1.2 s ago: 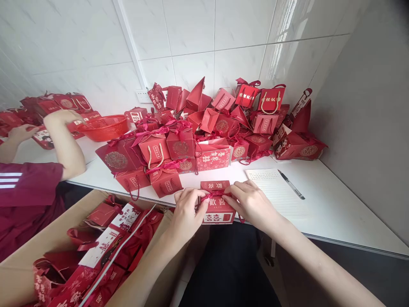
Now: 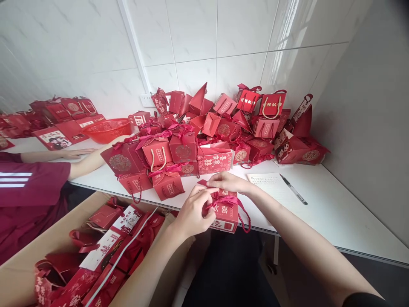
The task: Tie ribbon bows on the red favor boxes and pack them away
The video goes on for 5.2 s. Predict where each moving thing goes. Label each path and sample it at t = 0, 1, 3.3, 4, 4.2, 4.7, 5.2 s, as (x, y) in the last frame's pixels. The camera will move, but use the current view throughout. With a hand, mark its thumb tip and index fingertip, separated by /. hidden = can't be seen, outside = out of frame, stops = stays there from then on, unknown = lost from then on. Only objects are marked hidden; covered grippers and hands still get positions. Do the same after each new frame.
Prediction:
red favor box with ribbon bow: (222, 209) (223, 209) (227, 193) (225, 201) stops
left hand: (209, 209)/(210, 211) (219, 199)/(221, 200) unknown
right hand: (206, 183)/(212, 189) (210, 171)/(213, 175) (215, 181)/(215, 183) (230, 204)/(231, 196) (231, 198)/(231, 199) (233, 189)/(237, 201) (237, 189)/(244, 201)

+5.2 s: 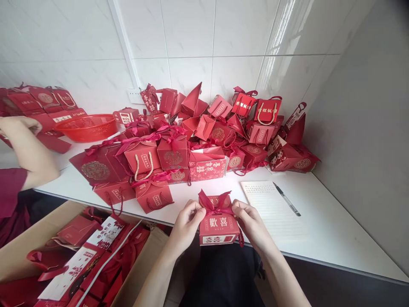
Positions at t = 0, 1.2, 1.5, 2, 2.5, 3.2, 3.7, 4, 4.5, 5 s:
red favor box with ribbon bow: (218, 221) (217, 218) (200, 209) (207, 214) (209, 218) (213, 220) (212, 220) (212, 218) (214, 219) (214, 221)
left hand: (204, 207)/(198, 219) (208, 222)/(195, 196) (167, 203)/(157, 190) (194, 203)/(200, 198) (200, 207)/(200, 205) (205, 206)/(207, 208) (205, 209)/(207, 211) (206, 209)/(208, 210) (210, 211)/(211, 213) (207, 203)/(209, 201)
right hand: (232, 205)/(239, 218) (244, 202)/(237, 198) (279, 200)/(273, 206) (209, 228)/(215, 245) (215, 234)/(224, 249) (208, 244)/(213, 256) (208, 251)/(213, 263) (229, 233)/(234, 251) (234, 221)/(241, 244) (250, 227)/(251, 227)

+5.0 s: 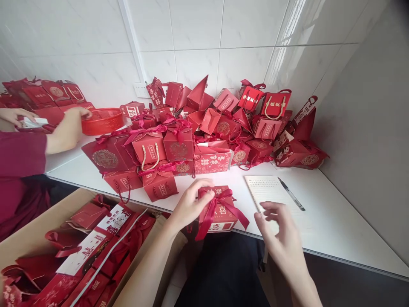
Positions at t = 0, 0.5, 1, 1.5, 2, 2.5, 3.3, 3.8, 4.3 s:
left hand: (211, 193)/(213, 191) (205, 194)/(205, 195) (210, 199)/(207, 202) (208, 194)/(204, 198) (202, 197)/(199, 200) (203, 197)/(200, 203) (205, 194)/(199, 199) (203, 198)/(197, 212) (203, 199)/(197, 213)
right hand: (253, 217)/(254, 217) (214, 198)/(212, 192) (214, 205)/(211, 197) (215, 204)/(212, 198) (215, 205)/(211, 197) (215, 205)/(211, 200) (225, 185)/(238, 202) (232, 196)/(238, 212) (234, 196)/(241, 211)

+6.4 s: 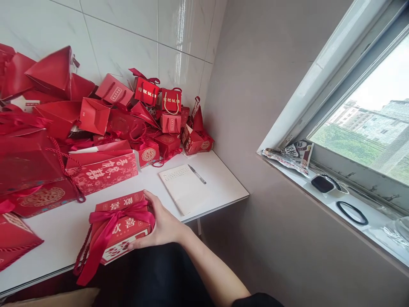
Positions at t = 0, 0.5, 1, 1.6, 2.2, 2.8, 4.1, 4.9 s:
red favor box with ribbon bow: (121, 226) (123, 227) (140, 231) (143, 232) (157, 239) (161, 242) (156, 233) (152, 244)
right hand: (129, 265)/(143, 187) (129, 264)/(143, 189) (142, 255)/(155, 196) (152, 244)/(168, 201) (171, 239)/(189, 199) (172, 243)/(192, 201) (161, 252)/(185, 197) (164, 251)/(186, 199)

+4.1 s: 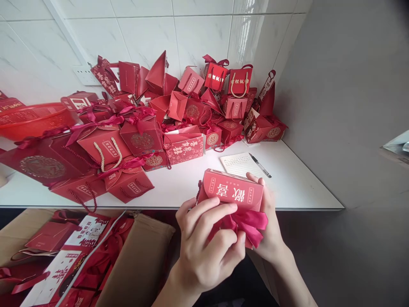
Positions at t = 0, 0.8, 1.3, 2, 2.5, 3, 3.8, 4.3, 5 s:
red favor box with ribbon bow: (230, 205) (229, 212) (231, 213) (266, 176) (244, 193) (240, 197) (248, 211) (222, 198) (207, 212)
left hand: (235, 228)/(232, 241) (226, 247)/(217, 261) (231, 250)/(222, 267) (234, 204)/(233, 178) (192, 191)/(193, 176) (210, 197)/(204, 184) (259, 255)/(275, 269) (187, 193)/(188, 178) (190, 197)/(187, 193)
right hand: (231, 222)/(263, 181) (233, 222)/(262, 183) (235, 222)/(264, 184) (278, 179)/(246, 174) (242, 204)/(280, 181) (238, 210)/(273, 177) (254, 217)/(292, 192) (237, 190)/(214, 193) (225, 198)/(201, 206)

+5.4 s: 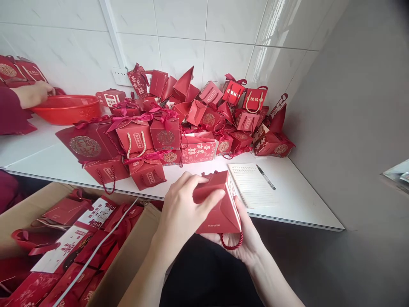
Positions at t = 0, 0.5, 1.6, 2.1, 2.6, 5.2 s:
red favor box with ribbon bow: (216, 203) (234, 199) (247, 192) (191, 205) (98, 260) hidden
black pen: (266, 177) (266, 177) (266, 177) (266, 177) (266, 177) (266, 165)
left hand: (216, 189)/(207, 184) (212, 191)/(210, 177) (229, 293)/(218, 292) unknown
right hand: (231, 197)/(210, 200) (235, 209)/(256, 189) (249, 211)/(261, 184) (204, 187)/(184, 202) (124, 212)/(86, 253) (264, 160)/(261, 157)

